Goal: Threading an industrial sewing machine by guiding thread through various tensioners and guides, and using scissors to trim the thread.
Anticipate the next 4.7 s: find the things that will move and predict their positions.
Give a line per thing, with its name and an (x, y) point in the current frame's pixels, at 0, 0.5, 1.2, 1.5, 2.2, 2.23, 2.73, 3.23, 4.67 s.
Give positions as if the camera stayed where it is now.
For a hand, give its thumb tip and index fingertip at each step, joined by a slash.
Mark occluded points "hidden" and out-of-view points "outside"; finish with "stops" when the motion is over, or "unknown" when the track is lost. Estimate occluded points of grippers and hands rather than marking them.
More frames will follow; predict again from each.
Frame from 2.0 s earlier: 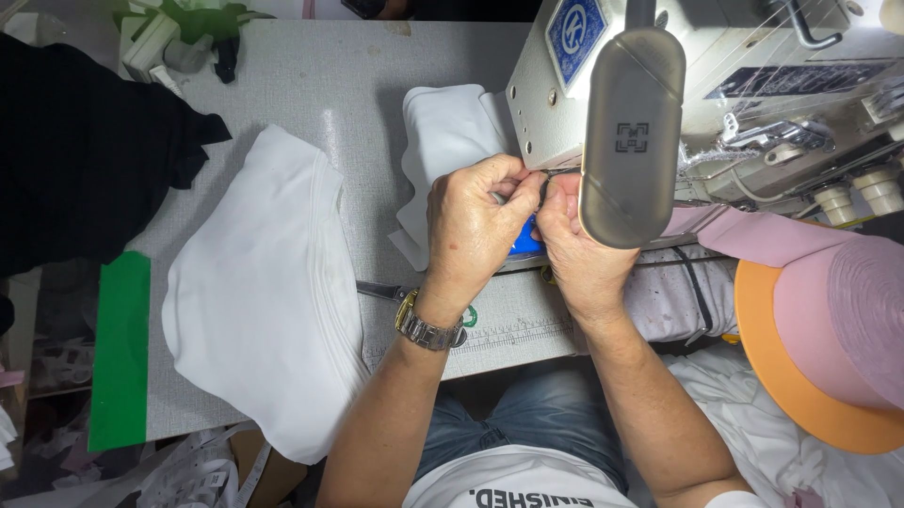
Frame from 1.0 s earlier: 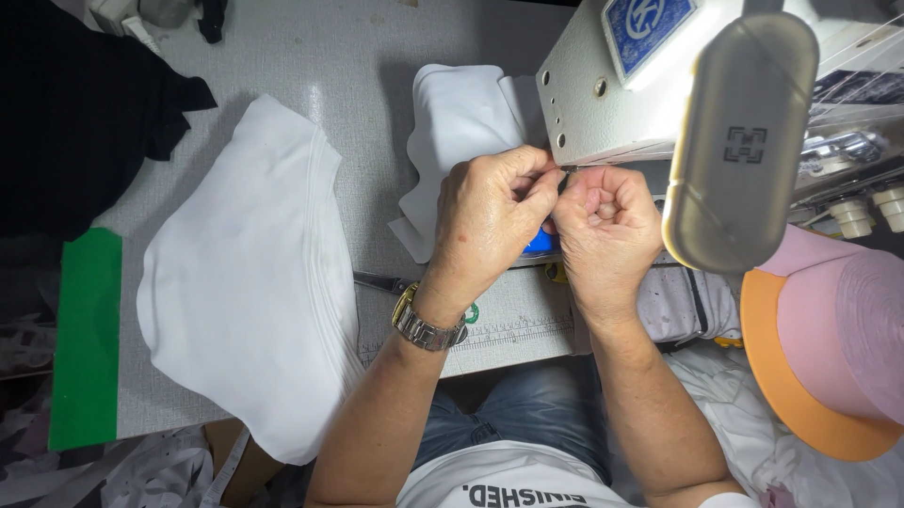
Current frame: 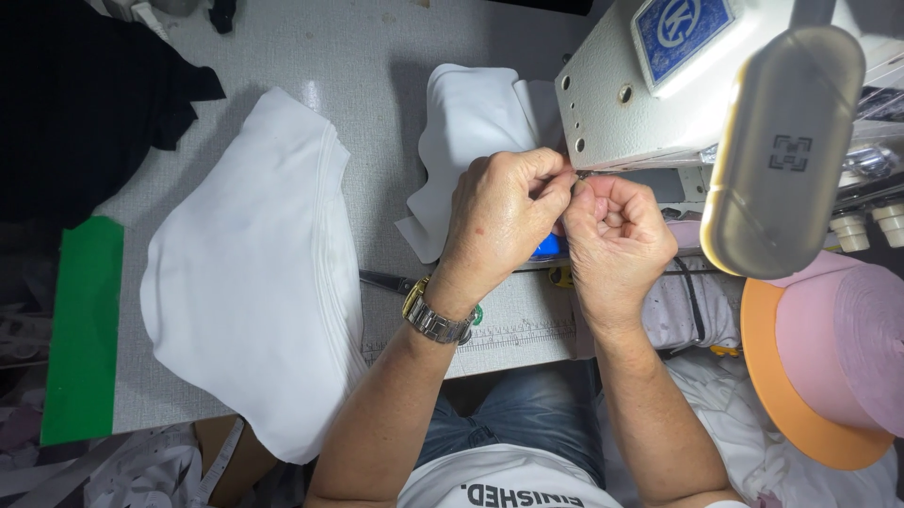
thin sewing thread: (578, 175) (573, 177) (576, 175) (573, 176) (577, 176) (580, 177) (581, 180) (573, 181) (710, 344)
left hand: (563, 179)/(576, 183) (557, 178)/(574, 177) (557, 181)/(575, 177) (572, 180)/(587, 165) (559, 184)/(567, 180) (562, 186)/(568, 182) (560, 178)/(564, 181) (566, 181)/(580, 171) (667, 363)/(672, 331)
right hand: (585, 187)/(592, 183) (583, 192)/(596, 179) (576, 190)/(589, 182) (583, 188)/(591, 183) (593, 184)/(599, 180) (596, 186)/(603, 182) (589, 192)/(606, 184) (577, 191)/(586, 185) (797, 380)/(761, 384)

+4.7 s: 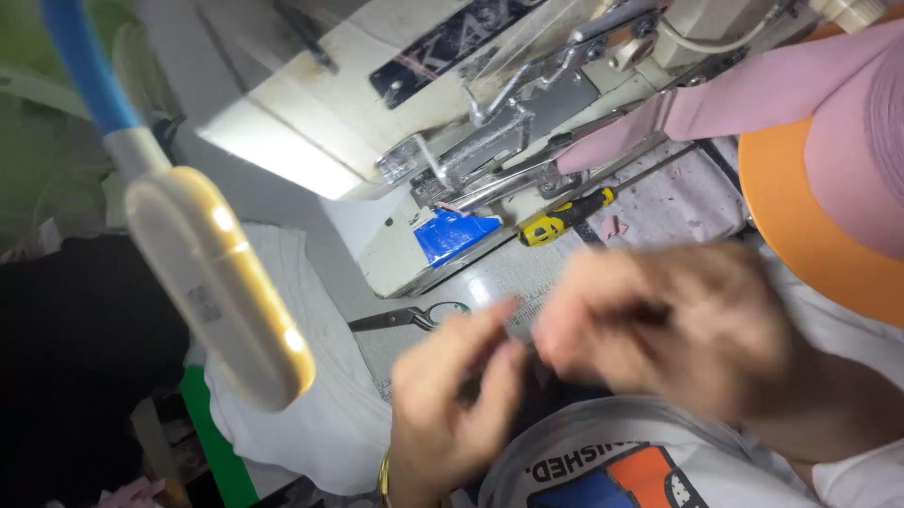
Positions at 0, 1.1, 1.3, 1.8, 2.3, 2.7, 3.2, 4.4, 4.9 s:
thin sewing thread: (528, 327) (436, 242) (438, 198) (440, 207) (420, 183) (412, 180) (405, 186) (423, 193) (425, 186)
left hand: (519, 351)/(518, 312) (407, 271)/(401, 263) (368, 286)/(344, 275) (411, 217)/(371, 173) (417, 192)/(418, 177) (400, 200)/(406, 181) (392, 204)/(399, 184) (430, 212)/(418, 203) (433, 214)/(413, 216)
right hand: (582, 357)/(569, 364) (468, 223)/(462, 222) (451, 198)/(447, 194) (470, 176)/(467, 175) (434, 188)/(432, 186) (439, 180)/(438, 181) (426, 182)/(428, 182) (442, 186)/(437, 181) (443, 181)/(439, 180)

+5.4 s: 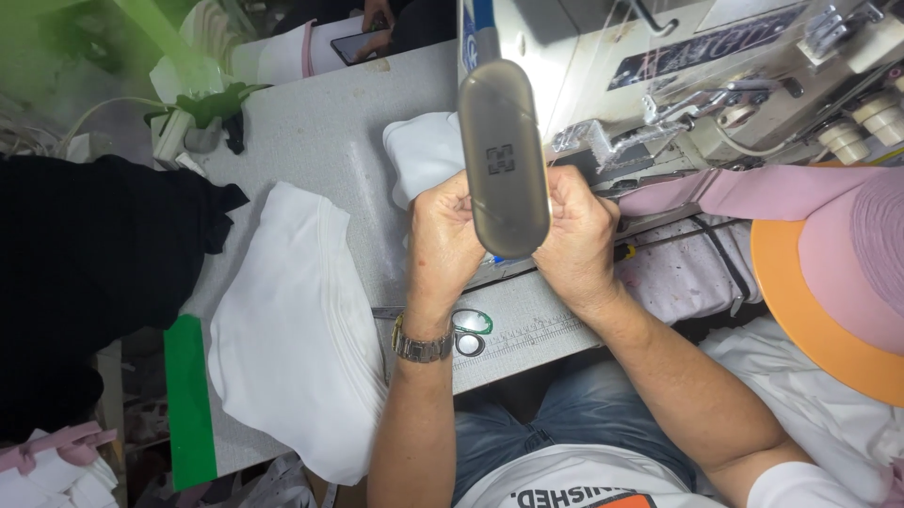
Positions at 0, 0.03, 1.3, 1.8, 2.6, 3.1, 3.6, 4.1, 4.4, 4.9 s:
left hand: (511, 206)/(504, 206) (514, 205)/(507, 204) (496, 192)/(504, 196) (486, 197)/(501, 189) (479, 198)/(485, 203) (484, 197)/(490, 204) (489, 191)/(493, 200) stops
right hand: (523, 196)/(537, 193) (525, 196)/(538, 194) (524, 192)/(525, 191) (542, 190)/(546, 184) (536, 188)/(541, 181) (524, 201)/(534, 184) (534, 195)/(539, 185) stops

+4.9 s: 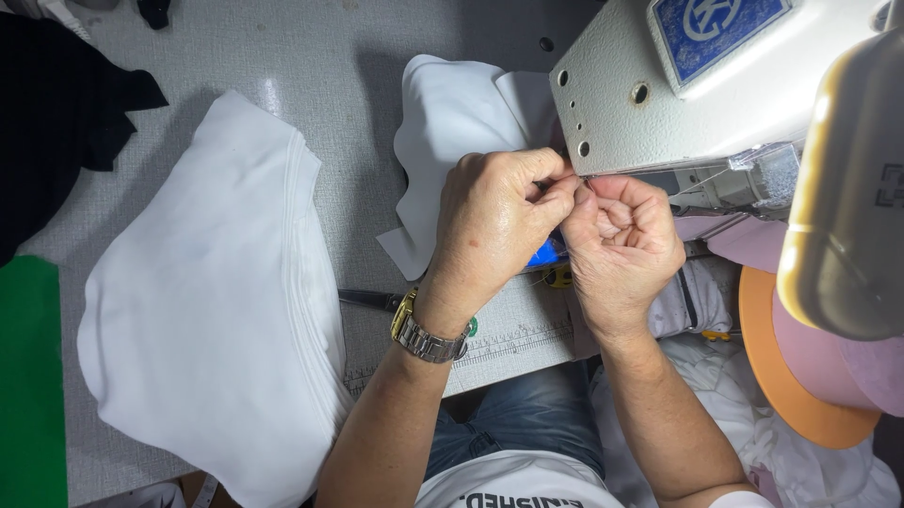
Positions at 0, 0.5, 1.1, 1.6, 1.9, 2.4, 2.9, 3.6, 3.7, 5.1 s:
thin sewing thread: (581, 181) (577, 181) (584, 178) (580, 181) (581, 183) (563, 179) (729, 422) (669, 409) (638, 396) (565, 355)
left hand: (573, 178)/(574, 185) (562, 185)/(574, 185) (570, 186)/(575, 192) (564, 184)/(577, 189) (572, 180)/(579, 182) (537, 182)/(561, 156) (691, 393)/(698, 385) (664, 396)/(671, 402) (650, 379)/(650, 391) (557, 363)/(557, 365)
right hand: (587, 191)/(600, 182) (591, 190)/(597, 186) (573, 198)/(588, 183) (594, 193)/(599, 189) (597, 191)/(604, 186) (606, 190)/(592, 187) (779, 369)/(778, 357) (676, 404)/(677, 395) (649, 419)/(659, 396) (599, 506)/(578, 484)

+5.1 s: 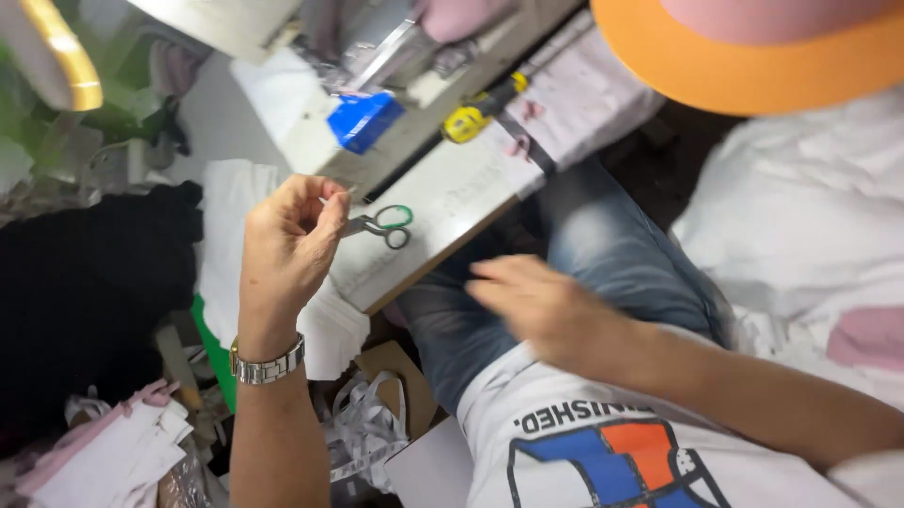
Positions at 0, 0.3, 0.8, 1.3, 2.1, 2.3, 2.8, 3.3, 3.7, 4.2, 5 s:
scissors with green handle: (367, 224) (376, 213) (443, 298) (387, 249) (397, 240) (372, 221) (340, 218) stops
thin sewing thread: (347, 190) (324, 184) (297, 173) (297, 173) (283, 184) (285, 185) (301, 203) (307, 113) (329, 62) (357, 83) (317, 67)
left hand: (342, 199)/(345, 201) (325, 195)/(328, 199) (291, 181)/(300, 188) (290, 182)/(296, 188) (276, 189)/(285, 187) (275, 191)/(287, 191) (311, 215)/(313, 214) (282, 124)/(294, 120) (290, 152)/(297, 137) (231, 152)/(198, 137) (295, 76)/(296, 55)
right hand: (514, 299)/(478, 286) (404, 255)/(365, 233) (477, 301)/(437, 298) (403, 251)/(359, 253) (440, 268)/(386, 218) (423, 243)/(360, 217) (317, 223)/(300, 184) (330, 124)/(327, 119) (338, 55)/(329, 54) (372, 59)/(370, 64) (359, 61)/(350, 58)

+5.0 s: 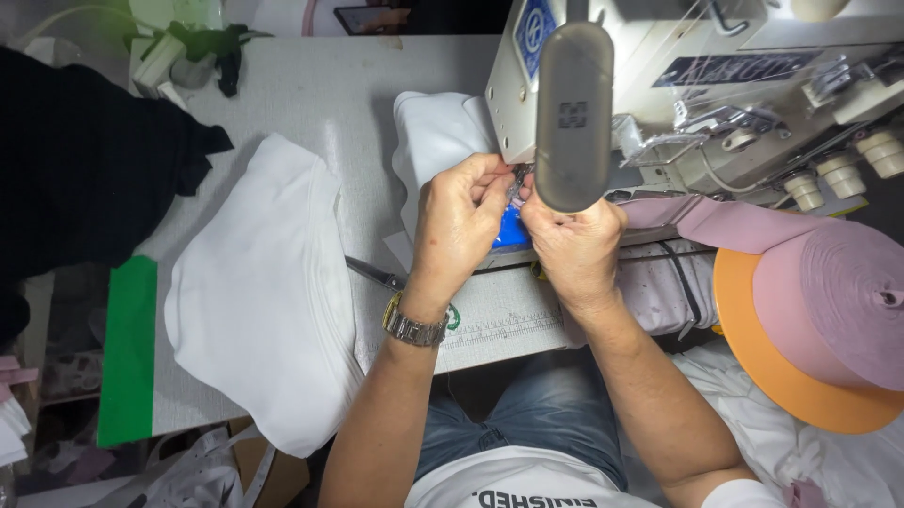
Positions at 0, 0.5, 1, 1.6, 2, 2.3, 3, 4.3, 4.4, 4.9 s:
left hand: (507, 178)/(517, 162) (504, 180)/(515, 164) (502, 181)/(514, 166) (499, 180)/(513, 166) (497, 176)/(510, 165) (503, 176)/(513, 171) (494, 178)/(499, 179) stops
right hand: (544, 193)/(542, 188) (544, 197)/(549, 190) (536, 195)/(539, 194) (534, 182)/(534, 177) (538, 178)/(540, 180) (536, 180)/(537, 177) (526, 184)/(534, 173) (541, 183)/(546, 175) stops

